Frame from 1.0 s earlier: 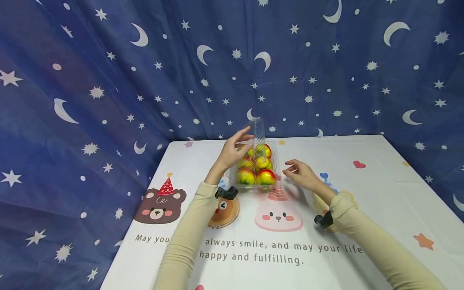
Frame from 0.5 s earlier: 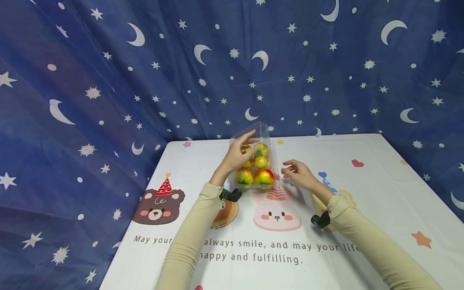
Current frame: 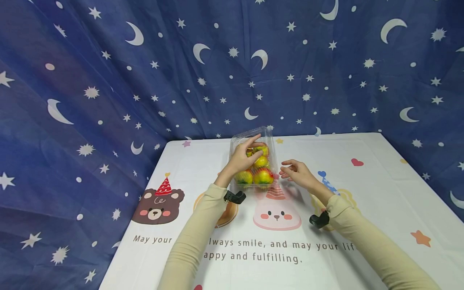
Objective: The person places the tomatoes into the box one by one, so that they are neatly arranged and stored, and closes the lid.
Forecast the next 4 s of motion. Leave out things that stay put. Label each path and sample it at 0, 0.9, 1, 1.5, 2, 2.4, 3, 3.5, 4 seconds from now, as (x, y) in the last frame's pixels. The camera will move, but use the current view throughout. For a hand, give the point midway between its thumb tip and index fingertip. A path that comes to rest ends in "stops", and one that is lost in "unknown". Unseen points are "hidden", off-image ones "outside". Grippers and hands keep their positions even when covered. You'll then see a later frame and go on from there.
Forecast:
left hand: (261, 143) (266, 149) (266, 149) (267, 151) (266, 153) (267, 154) stops
right hand: (281, 166) (280, 168) (279, 168) (278, 173) (278, 174) (277, 174) (276, 174) (277, 172) (278, 149)

